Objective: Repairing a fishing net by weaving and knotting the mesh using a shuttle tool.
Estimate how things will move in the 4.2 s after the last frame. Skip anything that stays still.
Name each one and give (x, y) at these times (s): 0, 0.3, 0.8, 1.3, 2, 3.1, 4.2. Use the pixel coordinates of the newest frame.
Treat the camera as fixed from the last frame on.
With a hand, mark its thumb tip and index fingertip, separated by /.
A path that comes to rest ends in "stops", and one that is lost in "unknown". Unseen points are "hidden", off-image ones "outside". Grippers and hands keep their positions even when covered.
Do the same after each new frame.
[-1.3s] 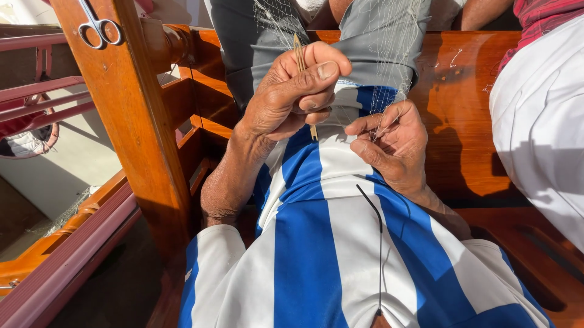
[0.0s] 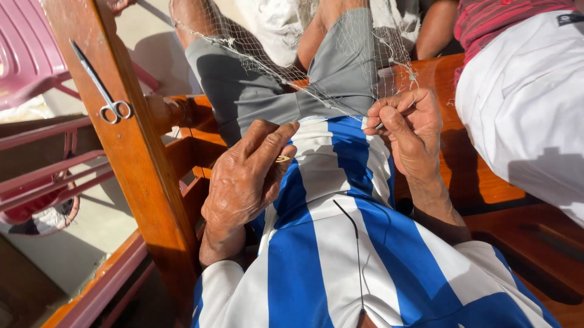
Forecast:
wooden netting shuttle: (282, 159) (313, 189) (418, 126) (390, 110) (330, 113) (333, 166) (303, 150)
white mesh fishing net: (333, 68) (345, 67) (317, 40) (322, 38) (348, 62) (326, 72) (329, 83)
left hand: (292, 148)/(298, 129) (321, 167)/(316, 172) (402, 131)/(424, 132) (383, 120)/(384, 118) (333, 92)/(347, 83) (329, 154)/(350, 137) (318, 164)/(325, 167)
right hand: (387, 108)/(401, 107) (389, 130)/(415, 111) (384, 153)/(408, 96) (380, 141)/(395, 111) (376, 143)/(390, 123) (349, 150)/(360, 136) (346, 148)/(366, 134)

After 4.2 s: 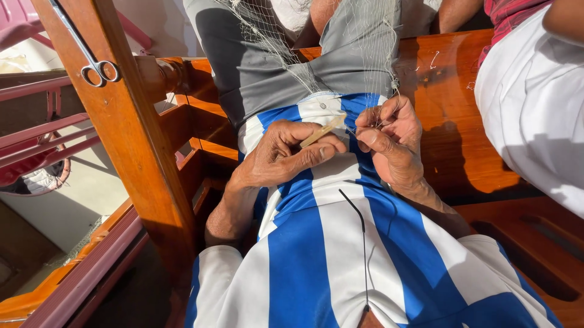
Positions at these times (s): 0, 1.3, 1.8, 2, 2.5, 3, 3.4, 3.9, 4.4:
wooden netting shuttle: (321, 133) (398, 99) (419, 96) (545, 155) (487, 107) (414, 78) (407, 80) (397, 101) (394, 145)
white mesh fishing net: (351, 55) (391, 45) (386, 41) (371, 26) outside (421, 65) (418, 62) outside (364, 11)
left hand: (337, 150)/(344, 154) (379, 85)/(389, 87) (376, 96)/(389, 86) (532, 147)/(486, 147) (443, 85)/(445, 61) (415, 45)/(404, 42) (411, 37)/(390, 41) (391, 66)/(423, 89) (376, 141)/(390, 138)
right hand: (363, 131)/(387, 117) (436, 110)/(439, 119) (410, 130)/(435, 111) (388, 117)/(422, 100) (410, 123)/(418, 116) (401, 121)/(424, 120) (402, 122)/(426, 121) (403, 117)/(418, 108) (386, 130)/(401, 113)

